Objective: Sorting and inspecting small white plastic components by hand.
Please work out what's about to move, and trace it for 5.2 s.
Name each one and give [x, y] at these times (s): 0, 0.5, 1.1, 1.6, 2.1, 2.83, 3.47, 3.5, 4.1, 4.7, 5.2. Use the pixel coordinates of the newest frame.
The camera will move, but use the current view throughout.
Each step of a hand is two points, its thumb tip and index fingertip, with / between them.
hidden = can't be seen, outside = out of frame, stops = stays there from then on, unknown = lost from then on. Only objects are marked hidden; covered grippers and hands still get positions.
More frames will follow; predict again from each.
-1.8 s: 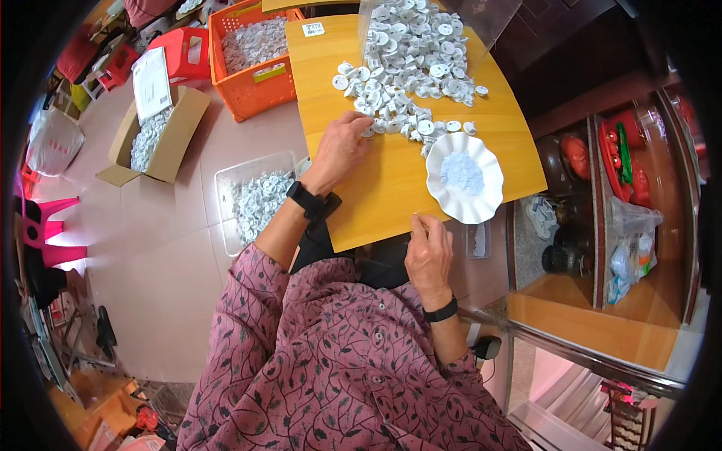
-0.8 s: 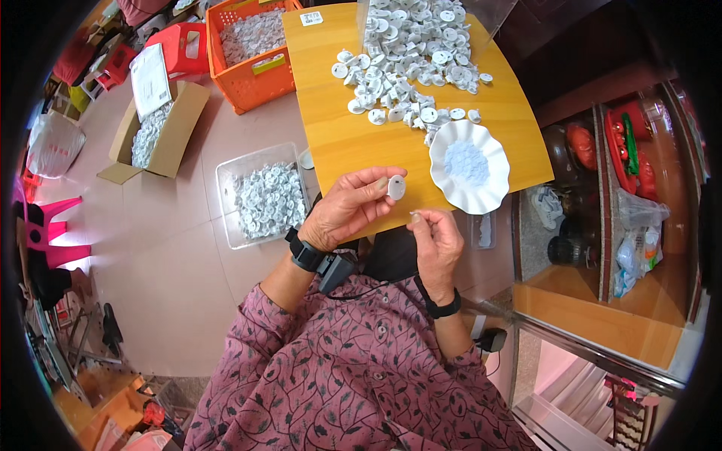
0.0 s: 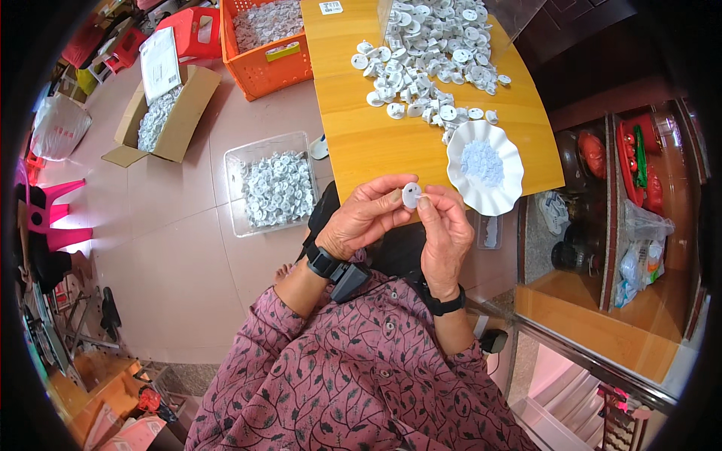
white round plastic disc: [412, 195] [412, 196] [409, 199] [409, 200] [408, 200] [327, 164] hidden hidden hidden hidden hidden
white round plastic disc: [396, 110] [396, 110] [396, 110] [396, 110] [396, 110] [396, 110] [396, 110] [396, 110] [396, 110] [397, 112] [425, 182]
right hand: [423, 203]/[424, 199] [420, 204]/[423, 202] [418, 207]/[422, 204] [420, 206]/[421, 202] [416, 205]/[421, 204] [439, 203]/[441, 200] [475, 188]/[470, 171] [477, 189]/[471, 173] [462, 206]/[470, 192] [469, 203]/[472, 198] [485, 204]/[485, 197]

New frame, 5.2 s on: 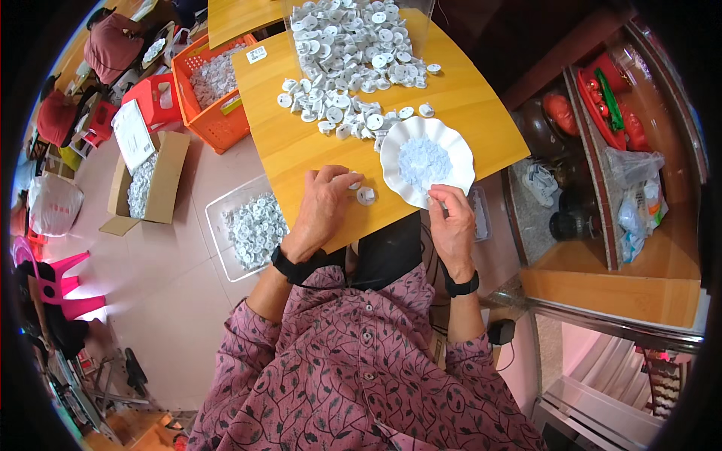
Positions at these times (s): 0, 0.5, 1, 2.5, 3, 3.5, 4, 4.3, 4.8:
white round plastic disc: hidden [347, 198] [346, 201] [368, 215] stops
left hand: [344, 197]/[359, 178] [343, 208]/[347, 187] [341, 211]/[340, 197] [354, 217]/[365, 205] stops
right hand: [436, 200]/[435, 192] [421, 210]/[427, 195] [427, 213]/[431, 207] [381, 219]/[390, 203] [379, 223]/[390, 206] [384, 222]/[395, 203] [381, 223]/[392, 205] [379, 224]/[390, 203] [378, 219]/[388, 210]

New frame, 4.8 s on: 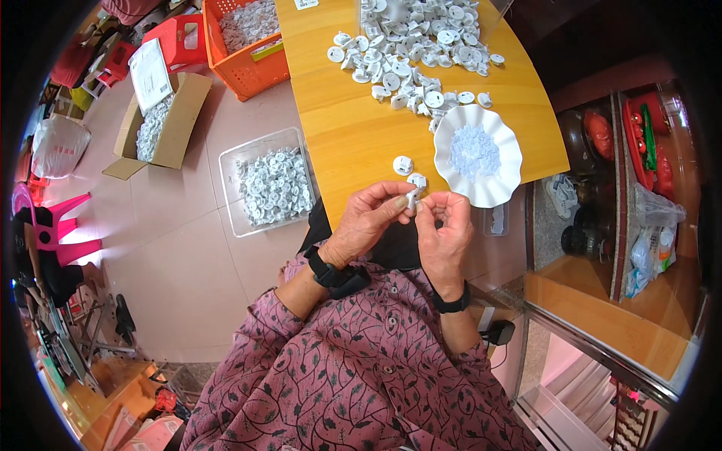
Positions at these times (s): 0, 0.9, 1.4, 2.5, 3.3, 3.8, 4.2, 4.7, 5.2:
white round plastic disc: [413, 200] [413, 198] [393, 188] hidden hidden hidden hidden hidden hidden
white round plastic disc: [417, 180] [417, 180] [417, 180] [417, 180] [416, 183] [418, 198] stops
tiny translucent plastic pin: hidden hidden hidden hidden [457, 199] [431, 203] [423, 206] stops
left hand: [401, 199]/[413, 188] [401, 198]/[412, 188] [382, 190]/[392, 176] [385, 189]/[385, 177] [411, 190]/[411, 176] [403, 192]/[417, 183] [400, 193]/[416, 182] [401, 196]/[417, 186] [401, 199]/[414, 185]
right hand: [422, 204]/[435, 197] [422, 206]/[433, 200] [430, 204]/[439, 200] [455, 200]/[462, 190] [464, 202]/[460, 195] [438, 206]/[437, 201] [428, 210]/[431, 207] stops

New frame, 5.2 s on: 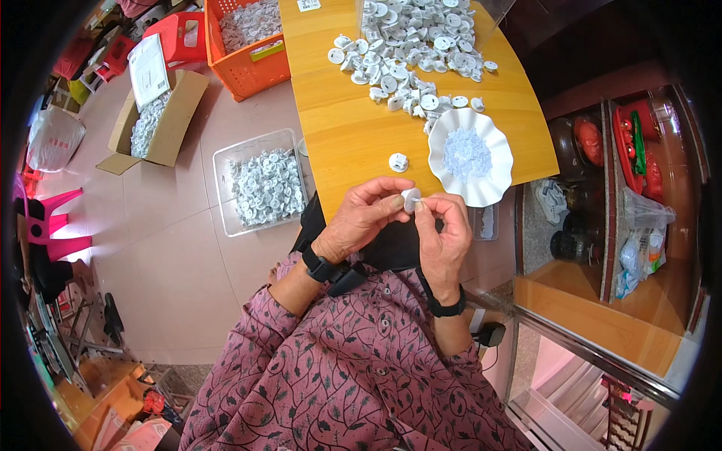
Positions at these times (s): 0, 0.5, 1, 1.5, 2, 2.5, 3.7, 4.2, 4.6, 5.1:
white round plastic disc: [411, 200] [411, 201] [409, 201] [407, 202] [407, 205] hidden [297, 169] hidden hidden hidden
right hand: [421, 205]/[427, 206] [418, 208]/[427, 207] [419, 209]/[426, 206] [416, 213]/[422, 209] [416, 213]/[424, 208] [416, 210]/[421, 206] [439, 211]/[446, 209] [435, 188]/[451, 173] [449, 195]/[451, 192] [455, 198]/[454, 195]

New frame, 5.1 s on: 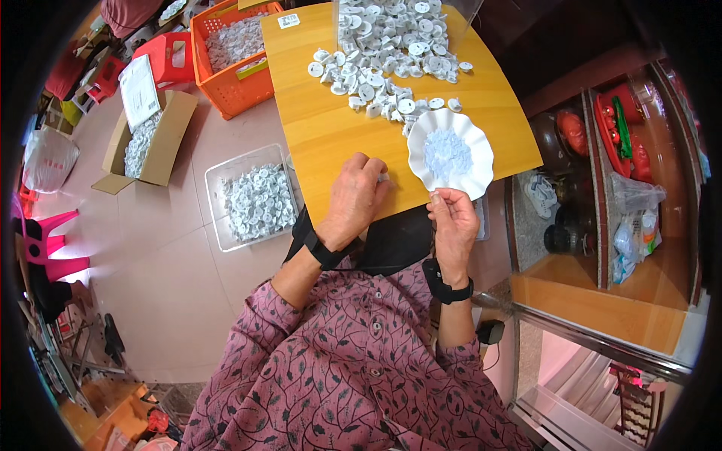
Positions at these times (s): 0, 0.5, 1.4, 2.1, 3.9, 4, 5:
white round plastic disc: [382, 177] [390, 188] [395, 201] [393, 207] [390, 205] [389, 205] hidden
tiny translucent plastic pin: [433, 194] [423, 201] [401, 203] hidden hidden hidden hidden
left hand: [385, 182]/[381, 171] [385, 189]/[390, 176] [380, 197]/[394, 186] [389, 208]/[398, 197] [378, 200]/[388, 190] [378, 201]/[388, 191] [247, 188]/[244, 183]
right hand: [437, 196]/[436, 193] [426, 204]/[427, 193] [405, 208]/[422, 188] [405, 210]/[419, 188] [398, 208]/[401, 210] [399, 208]/[401, 210] [422, 195]/[431, 183]

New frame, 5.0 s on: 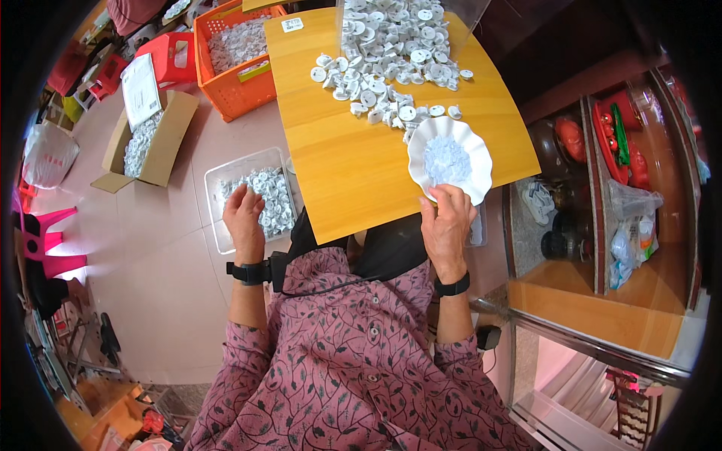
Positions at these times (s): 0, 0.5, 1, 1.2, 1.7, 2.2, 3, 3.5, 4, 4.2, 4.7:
white round plastic disc: hidden hidden hidden [404, 145] [390, 166] [384, 190] [395, 216] [391, 220] [403, 212] stops
tiny translucent plastic pin: hidden hidden [434, 202] [436, 199] [423, 203] [413, 209] [406, 208] [410, 207] [415, 207] [416, 207] hidden
left hand: [250, 190]/[246, 184] [391, 164]/[392, 156] [403, 146]/[409, 139] [402, 148]/[403, 146] [390, 165]/[389, 156] [382, 185]/[386, 181] [396, 204]/[403, 205] [395, 205]/[398, 210] [394, 206]/[407, 200] [398, 210]/[408, 196] [400, 217]/[408, 194]
right hand: [423, 201]/[432, 190] [432, 197]/[437, 193] [439, 205]/[442, 203] [440, 205]/[443, 201] [430, 207]/[428, 205] [414, 212]/[415, 214] [411, 213]/[413, 215] [406, 213]/[408, 211] [421, 211]/[419, 209] [424, 211]/[422, 209] [416, 215]/[423, 215]

